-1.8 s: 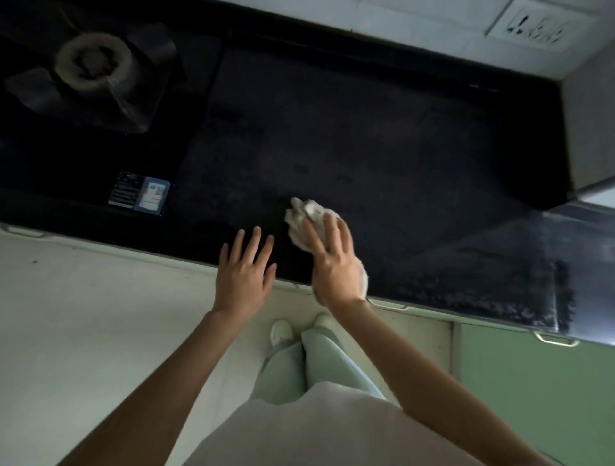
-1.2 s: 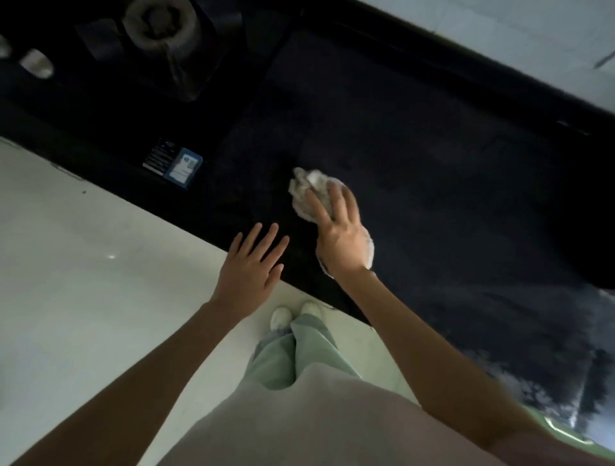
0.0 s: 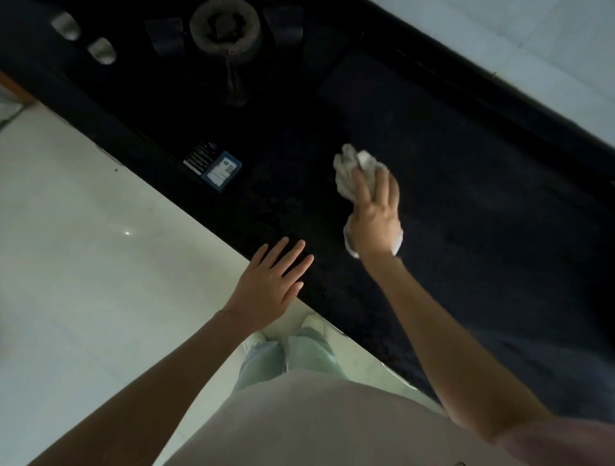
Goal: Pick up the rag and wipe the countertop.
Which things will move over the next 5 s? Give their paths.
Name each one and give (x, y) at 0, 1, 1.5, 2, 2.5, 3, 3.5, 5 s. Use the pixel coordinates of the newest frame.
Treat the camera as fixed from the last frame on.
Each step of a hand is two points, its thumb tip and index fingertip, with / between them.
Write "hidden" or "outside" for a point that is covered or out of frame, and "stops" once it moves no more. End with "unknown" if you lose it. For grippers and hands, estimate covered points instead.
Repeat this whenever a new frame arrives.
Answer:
crumpled off-white rag: (365, 190) (318, 193) (278, 219) (305, 230) (336, 209) (305, 150) (288, 156) (307, 241)
left hand: (298, 281)/(304, 259) (229, 236)/(236, 224) (222, 240)/(236, 225) (222, 241)/(237, 223) (208, 231)/(223, 212) (187, 219)/(200, 202) (183, 222)/(200, 200) (182, 228)/(198, 201)
right hand: (363, 211)/(360, 169) (319, 217)/(318, 166) (271, 239)/(277, 193) (295, 252)/(304, 206) (325, 231)/(338, 187) (301, 170)/(305, 123) (288, 171)/(285, 131) (301, 265)/(317, 225)

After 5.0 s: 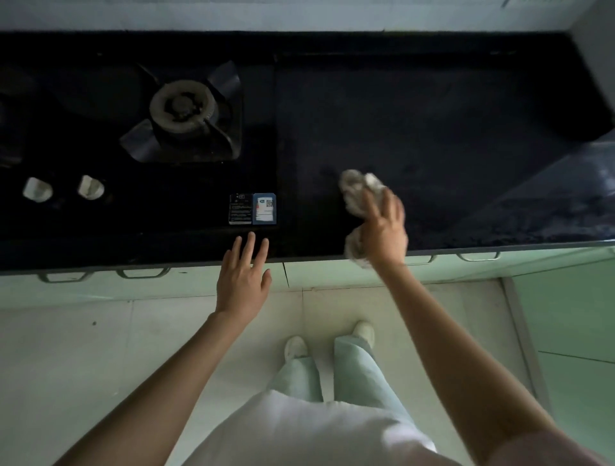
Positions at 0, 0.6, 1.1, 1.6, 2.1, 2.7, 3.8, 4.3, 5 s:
crumpled off-white rag: (365, 209) (390, 220) (468, 221) (502, 224) (535, 220) (601, 207) (383, 304) (181, 433) outside
left hand: (264, 275)/(261, 245) (296, 273)/(293, 243) (428, 268)/(430, 241) (425, 271)/(430, 241) (424, 273)/(430, 240) (424, 276)/(429, 243) (310, 361)/(290, 342) outside outside
right hand: (374, 230)/(365, 193) (401, 244)/(389, 207) (479, 244)/(472, 208) (507, 250)/(507, 211) (531, 249)/(536, 208) (594, 225)/(610, 190) (381, 308)/(368, 275) (184, 428)/(154, 403) outside

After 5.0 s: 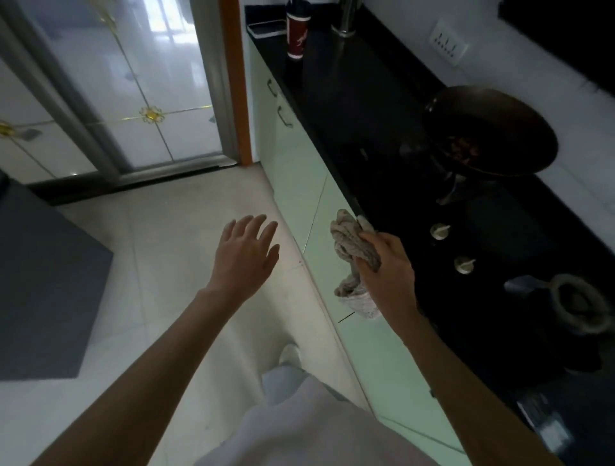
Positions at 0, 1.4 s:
crumpled off-white rag: (356, 261) (351, 111)
left hand: (273, 247)/(269, 224) (279, 84)/(280, 75)
right hand: (360, 260)/(362, 235) (350, 103)/(357, 94)

